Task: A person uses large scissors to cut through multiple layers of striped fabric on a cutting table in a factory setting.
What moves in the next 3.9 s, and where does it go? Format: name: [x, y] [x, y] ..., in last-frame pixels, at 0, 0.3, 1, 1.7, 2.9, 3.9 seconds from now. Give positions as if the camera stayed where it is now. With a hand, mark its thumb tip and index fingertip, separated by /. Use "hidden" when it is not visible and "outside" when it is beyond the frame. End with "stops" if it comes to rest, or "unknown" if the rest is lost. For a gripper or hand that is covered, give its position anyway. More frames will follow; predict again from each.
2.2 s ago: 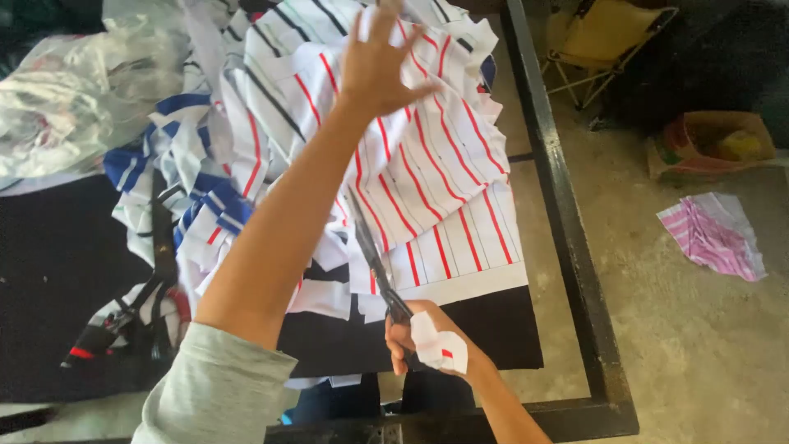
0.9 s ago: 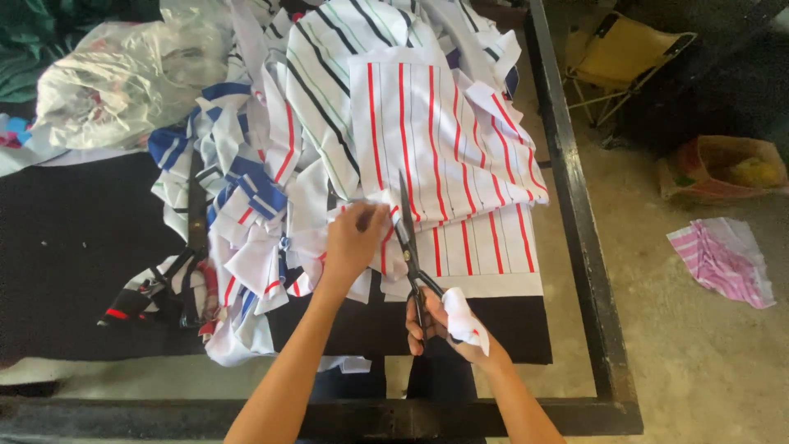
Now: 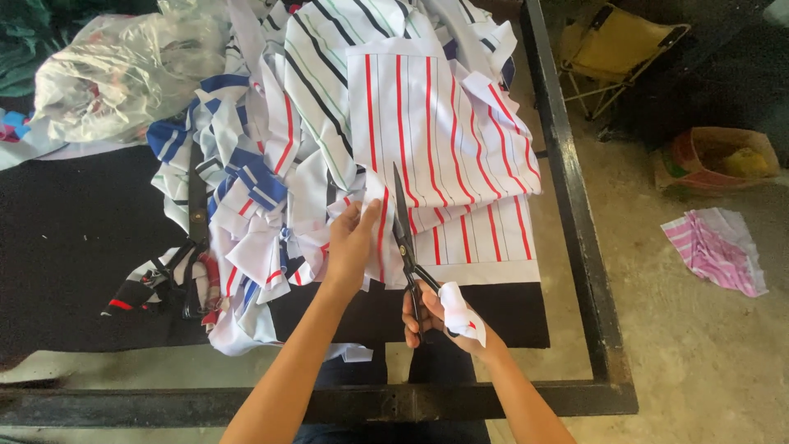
left hand: [382, 195]/[386, 209] [399, 208]/[389, 231] [395, 194]/[383, 193] [392, 196]/[383, 194] [397, 205]/[387, 201] [389, 186]/[379, 184]

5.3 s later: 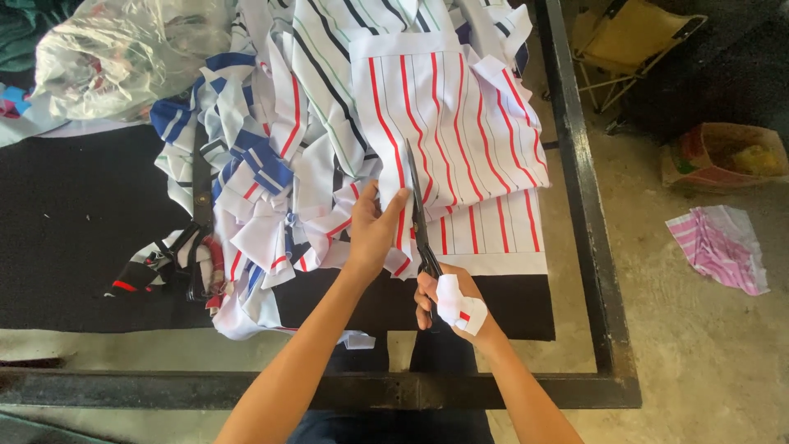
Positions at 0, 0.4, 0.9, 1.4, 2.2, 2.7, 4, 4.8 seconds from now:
white fabric with red stripes: [452, 152] [449, 153] [453, 157] [453, 158] [456, 162] [455, 163] [458, 168] [458, 173]
left hand: [404, 184]/[386, 179] [388, 168]/[392, 171] [400, 181]/[396, 175] [395, 182]/[389, 173] [398, 183]/[394, 190] [392, 184]/[388, 185] [394, 190]/[384, 169] [365, 149]/[359, 134]

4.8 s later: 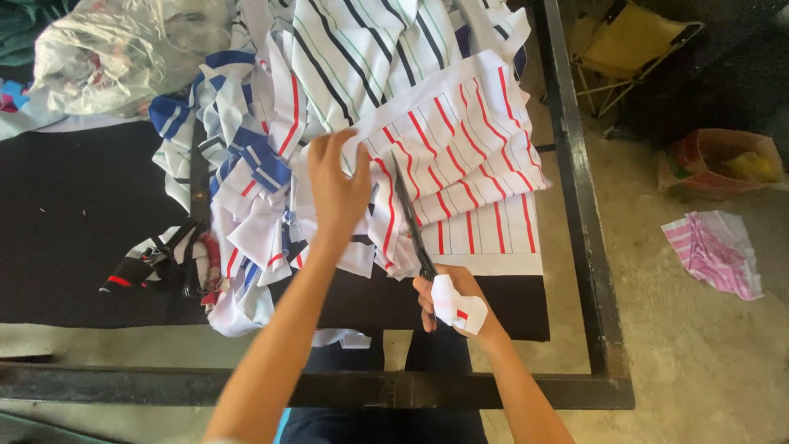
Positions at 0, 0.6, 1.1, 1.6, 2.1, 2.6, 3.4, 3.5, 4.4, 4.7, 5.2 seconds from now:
large black scissors: [414, 234] [412, 233] [426, 240] [491, 173] [526, 181] [523, 185] [525, 183] [526, 184] [436, 264] [427, 254] [418, 232]
white fabric with red stripes: [456, 173] [458, 168] [464, 178] [457, 173] [463, 185] [466, 184] [467, 186] [466, 187] [463, 193] [465, 191] [470, 194]
left hand: [363, 147]/[358, 131] [430, 78]/[439, 75] [411, 118]/[403, 102] [388, 91]/[390, 93] [422, 217]/[396, 171] [339, 209]/[338, 206] [327, 218]/[292, 196] [362, 201]/[338, 188] [380, 110]/[379, 125] [385, 173]/[363, 181] [390, 173]/[380, 179]
right hand: [416, 283]/[427, 295] [418, 285]/[438, 293] [438, 293]/[430, 303] [502, 194]/[472, 212] [525, 218]/[507, 232] [527, 219]/[507, 236] [524, 217]/[503, 230] [540, 230]/[505, 228] [454, 305]/[454, 334] [436, 295]/[423, 320] [426, 266]/[416, 291]

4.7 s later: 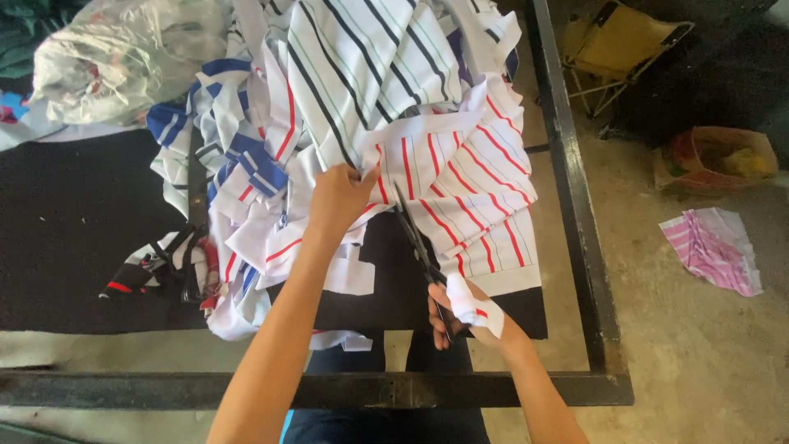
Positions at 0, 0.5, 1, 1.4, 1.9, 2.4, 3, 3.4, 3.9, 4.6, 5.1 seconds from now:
large black scissors: [422, 253] [413, 232] [418, 229] stops
left hand: [379, 175]/[358, 183] [384, 174]/[374, 181] [383, 183]/[384, 194] [393, 184]/[387, 187] [402, 186]/[398, 189] [410, 188]/[406, 192] [402, 177]/[400, 182] [408, 187]/[406, 191] [401, 184]/[401, 192] [402, 171]/[399, 171] [395, 170]/[393, 167]
right hand: [431, 294]/[419, 319] [421, 266]/[412, 291] [417, 274]/[414, 288] [421, 274]/[413, 291] [421, 278]/[413, 293] [420, 276]/[411, 294] [418, 278]/[409, 297] [425, 276]/[409, 296] [417, 276]/[411, 299] stops

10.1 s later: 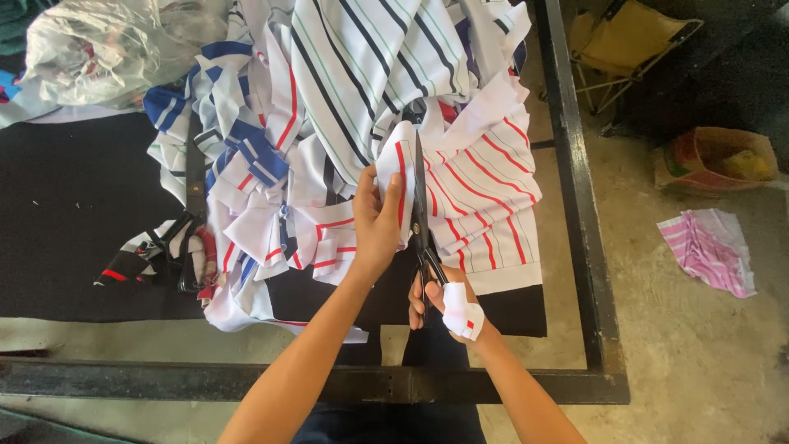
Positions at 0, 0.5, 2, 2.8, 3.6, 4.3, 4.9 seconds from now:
left hand: [397, 174]/[397, 163] [386, 169]/[389, 165] [387, 165]/[388, 167] [385, 172]/[385, 169] [395, 174]/[393, 190] [399, 181]/[398, 192] [394, 180]/[393, 186]

